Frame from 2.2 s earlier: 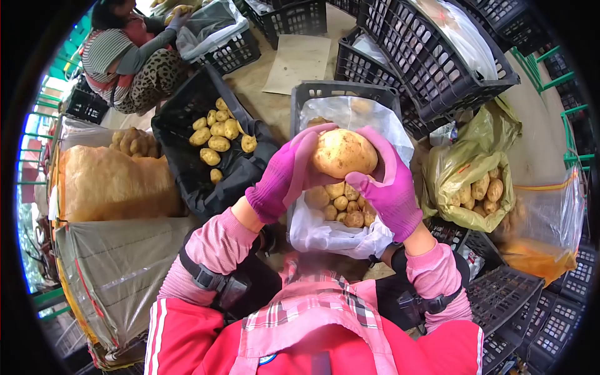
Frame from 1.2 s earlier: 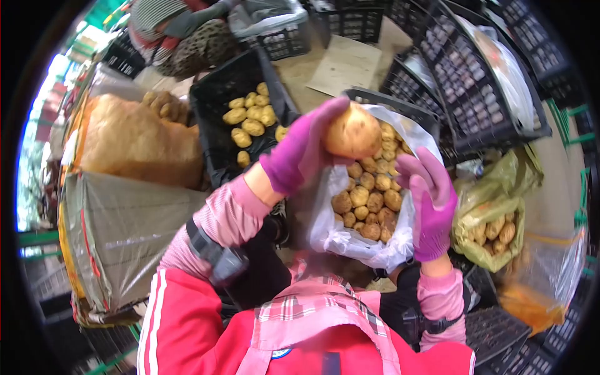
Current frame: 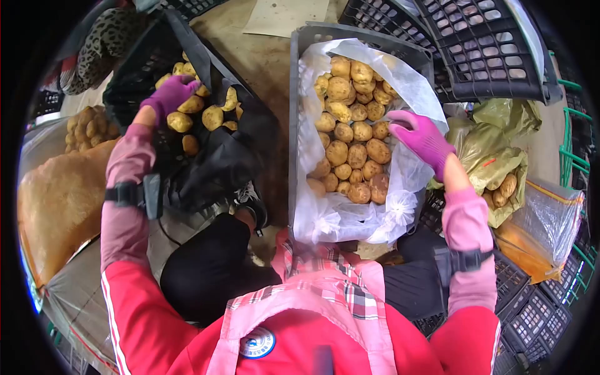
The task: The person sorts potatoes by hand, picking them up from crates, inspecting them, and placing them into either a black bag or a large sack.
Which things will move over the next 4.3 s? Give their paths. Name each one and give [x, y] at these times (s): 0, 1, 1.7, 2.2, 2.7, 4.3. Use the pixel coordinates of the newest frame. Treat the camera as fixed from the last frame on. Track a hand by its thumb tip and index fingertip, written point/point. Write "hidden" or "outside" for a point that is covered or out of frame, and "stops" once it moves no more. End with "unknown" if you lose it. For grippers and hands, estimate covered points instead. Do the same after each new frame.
smooth tan potato: hidden [339, 159] [274, 182] [298, 237] [288, 219] [298, 304]
speckled potato: hidden hidden hidden [322, 190] [307, 153] [308, 275]
left hand: [198, 83]/[196, 79] [290, 173]/[287, 148] [249, 144]/[293, 135] [318, 202]/[314, 164] [283, 161]/[300, 138] [321, 303]/[314, 270]
right hand: [390, 129]/[388, 118] [342, 158]/[344, 159] [324, 190]/[333, 179] [341, 211]/[325, 169] [345, 190]/[343, 182] [435, 294]/[406, 230]

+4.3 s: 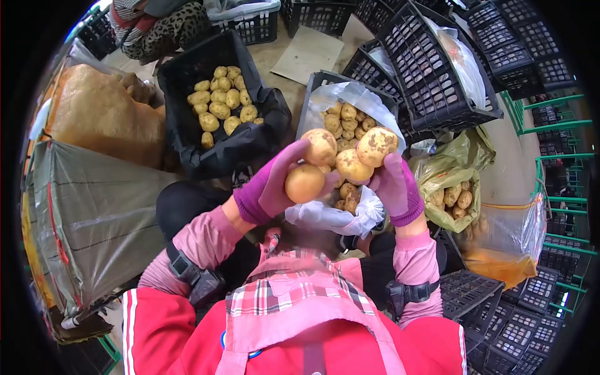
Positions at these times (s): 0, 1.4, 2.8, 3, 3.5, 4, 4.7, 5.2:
round blemished potato: hidden hidden [350, 132] [354, 127] [359, 123] [355, 130] [214, 120] [221, 133]
right hand: [391, 151]/[370, 139] [153, 146]/[153, 122] [344, 155]/[346, 108] [358, 135]/[363, 103] [372, 126]/[366, 104] [373, 115]/[361, 109] [397, 117]/[391, 114] [369, 131]/[365, 127]

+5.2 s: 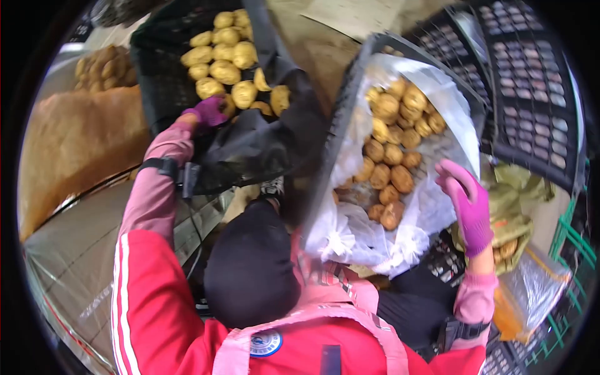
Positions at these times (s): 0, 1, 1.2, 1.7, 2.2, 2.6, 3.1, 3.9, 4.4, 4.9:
round yellow potato: hidden hidden [390, 172] [468, 307] [482, 289] [490, 281] [490, 339] [231, 96] hidden hidden
left hand: [226, 116]/[226, 105] [347, 330]/[361, 273] [346, 331]/[357, 276] [479, 316]/[478, 263] [468, 276]/[484, 239] [464, 299]/[487, 251] outside/[527, 290] [239, 84]/[237, 79] [259, 78]/[259, 64] [255, 67]/[252, 59]
right hand: [449, 180]/[444, 164] [356, 182]/[368, 153] [380, 187]/[389, 154] [442, 354]/[508, 261] [454, 336]/[529, 268] [472, 316]/[530, 252] [524, 335]/[541, 284] [291, 89]/[299, 42] [345, 70]/[356, 52] [394, 96]/[414, 101]

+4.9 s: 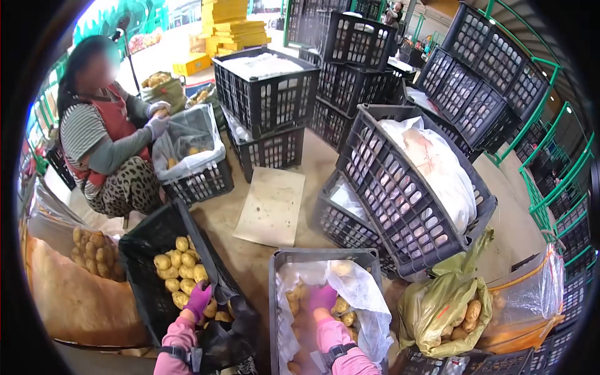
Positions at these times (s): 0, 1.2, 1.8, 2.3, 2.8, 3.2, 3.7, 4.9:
oblong spotted potato: hidden [350, 371] outside outside [262, 354] hidden hidden hidden
left hand: [211, 288]/[208, 281] outside/[313, 344] [333, 358]/[360, 356] outside/[349, 357] [258, 357]/[258, 338] [230, 360]/[233, 347] outside/[286, 359] outside/[297, 352]
right hand: [309, 284]/[326, 279] outside/[360, 345] outside/[378, 361] outside/[380, 359] [375, 362]/[367, 348] [348, 322]/[345, 313] [299, 296]/[307, 286] [333, 359]/[319, 325]

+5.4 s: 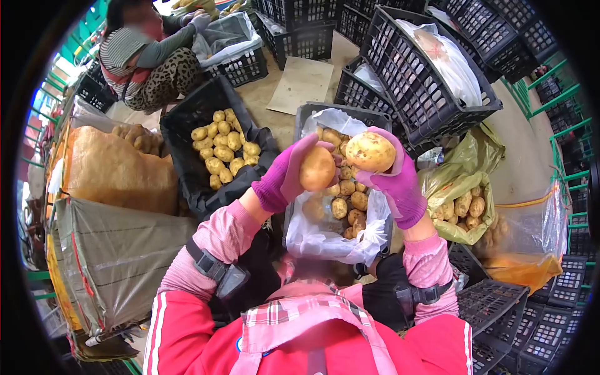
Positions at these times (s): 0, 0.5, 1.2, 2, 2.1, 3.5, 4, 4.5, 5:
pale speckled potato: [370, 152] [363, 157] [353, 175] hidden hidden hidden hidden hidden hidden
smooth orange-brown potato: [317, 169] [334, 195] [330, 216] [301, 164] [307, 161] hidden hidden hidden hidden
large yellow potato: hidden hidden hidden hidden hidden hidden [349, 178] [381, 181] [361, 199]
left hand: [318, 150]/[336, 143] [349, 165]/[351, 138] [354, 199]/[348, 161] [274, 129]/[299, 127] [280, 130]/[304, 124] [268, 132]/[275, 128] [348, 181]/[343, 153] [371, 150]/[377, 166] [355, 217]/[366, 178]
right hand: [359, 175]/[368, 135] [349, 172]/[377, 128] [353, 156]/[355, 150] [311, 176]/[313, 157] [313, 174]/[318, 152] [311, 204]/[314, 201] [333, 206]/[356, 164] [365, 198]/[395, 163] [349, 244]/[397, 189]

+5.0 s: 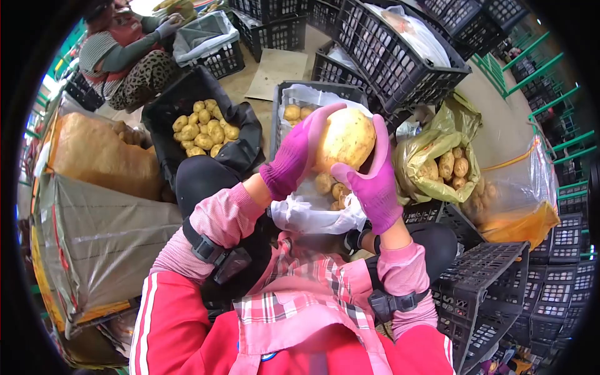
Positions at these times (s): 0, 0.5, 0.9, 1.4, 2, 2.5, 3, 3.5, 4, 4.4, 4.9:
large yellow potato: [343, 141] [319, 147] [281, 159] [301, 177] [226, 151] [178, 136] stops
small yellow potato: hidden hidden hidden hidden hidden hidden hidden [307, 154] [286, 157] [283, 155] [257, 149]
small yellow potato: hidden hidden hidden hidden hidden hidden hidden [315, 147] [309, 156] [291, 157] [272, 162]
left hand: [338, 144]/[344, 104] [274, 163]/[281, 118] [249, 175]/[252, 140] [291, 193]/[285, 167] [211, 138]/[215, 140] [281, 150]/[271, 128] [278, 142]/[271, 130] [273, 135]/[271, 128] [280, 153]/[290, 142] [272, 147]/[288, 145] [243, 142]/[271, 140]
right hand: [336, 167]/[375, 118] [275, 172]/[292, 127] [244, 172]/[244, 146] [291, 160]/[292, 161] [303, 200]/[303, 199] [310, 165]/[317, 155] [299, 190]/[311, 179] [317, 142]/[312, 147] [326, 151]/[304, 144] [285, 163]/[295, 143] [278, 164]/[280, 148]

